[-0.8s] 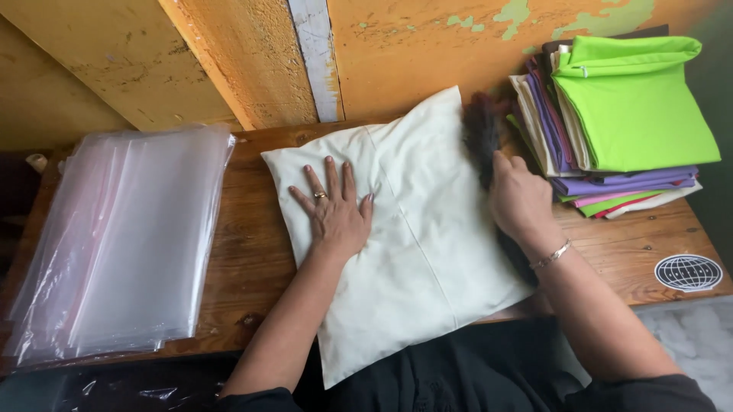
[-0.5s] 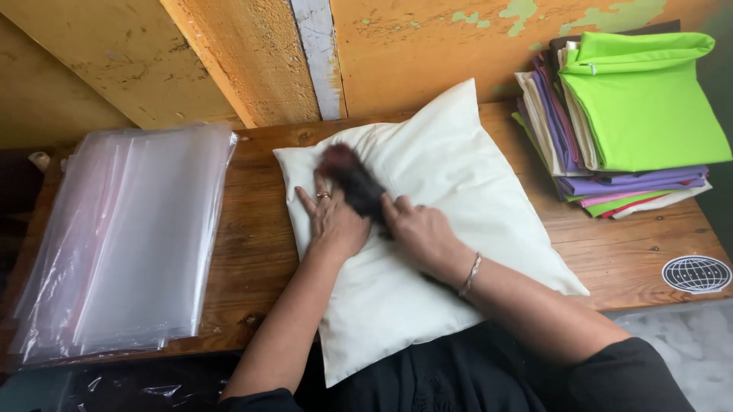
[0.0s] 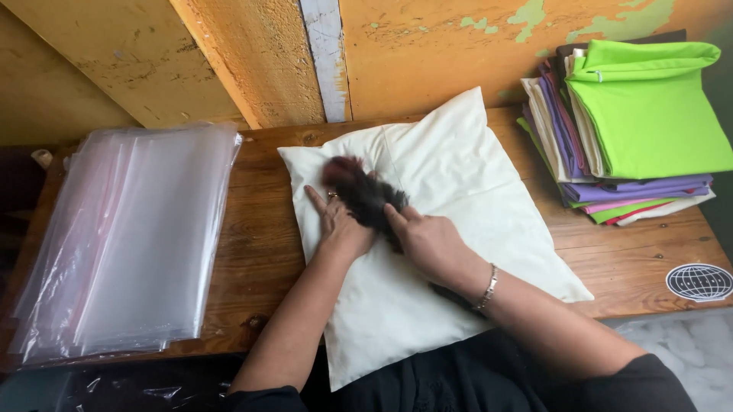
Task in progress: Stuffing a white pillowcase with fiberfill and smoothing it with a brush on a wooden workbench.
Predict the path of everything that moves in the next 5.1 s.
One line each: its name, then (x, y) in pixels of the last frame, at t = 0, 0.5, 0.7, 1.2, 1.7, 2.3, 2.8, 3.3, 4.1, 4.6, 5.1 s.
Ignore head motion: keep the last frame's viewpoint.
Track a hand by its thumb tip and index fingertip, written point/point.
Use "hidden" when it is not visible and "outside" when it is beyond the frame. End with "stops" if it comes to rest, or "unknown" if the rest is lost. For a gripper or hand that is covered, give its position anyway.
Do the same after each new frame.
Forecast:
white stuffed pillow: (421, 235) (423, 236) (419, 233) (424, 236) (427, 240) (425, 220) (422, 216) (414, 243) (422, 237) (431, 245) (430, 242)
black and red feather brush: (403, 231) (446, 221) (484, 218) (468, 261) (474, 244) (490, 228) (425, 256) (489, 218) (408, 239) (448, 214) (504, 210)
left hand: (383, 202)/(374, 173) (391, 202)/(367, 177) (385, 215)/(346, 203) (389, 229)/(381, 199) (404, 235)/(381, 227) (390, 224)/(370, 186) (373, 219)/(363, 181) (406, 240)/(354, 217) (397, 205)/(377, 175) (409, 217)/(399, 181) (386, 234)/(368, 240)
right hand: (406, 233)/(390, 209) (444, 231)/(438, 197) (486, 218)/(477, 187) (472, 277)/(454, 245) (478, 252)/(459, 226) (493, 231)/(486, 204) (424, 258)/(414, 227) (486, 210)/(487, 181) (407, 241)/(398, 207) (445, 219)/(447, 180) (511, 205)/(509, 179)

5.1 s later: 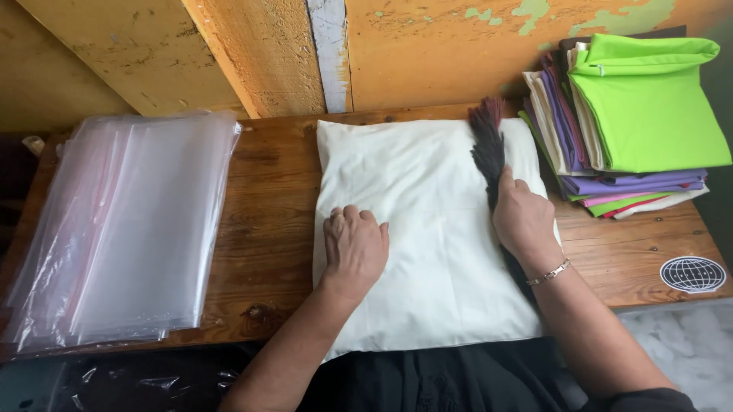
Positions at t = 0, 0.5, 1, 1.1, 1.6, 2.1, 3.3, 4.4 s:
white stuffed pillow: (431, 235) (430, 217) (423, 237) (425, 239) (432, 237) (420, 217) (419, 226) (405, 214)
black and red feather brush: (504, 204) (480, 203) (485, 207) (466, 210) (512, 196) (517, 198) (503, 191) (468, 202)
left hand: (386, 227)/(368, 232) (388, 212)/(366, 183) (358, 187)/(332, 180) (380, 188)/(372, 153) (390, 213)/(362, 184) (361, 208)/(329, 205) (398, 219)/(376, 183) (387, 213)/(356, 181)
right hand: (511, 199)/(509, 173) (490, 206)/(484, 178) (487, 200)/(485, 177) (465, 207)/(465, 177) (517, 188)/(516, 168) (514, 196)/(525, 186) (510, 182)/(510, 176) (465, 208)/(472, 173)

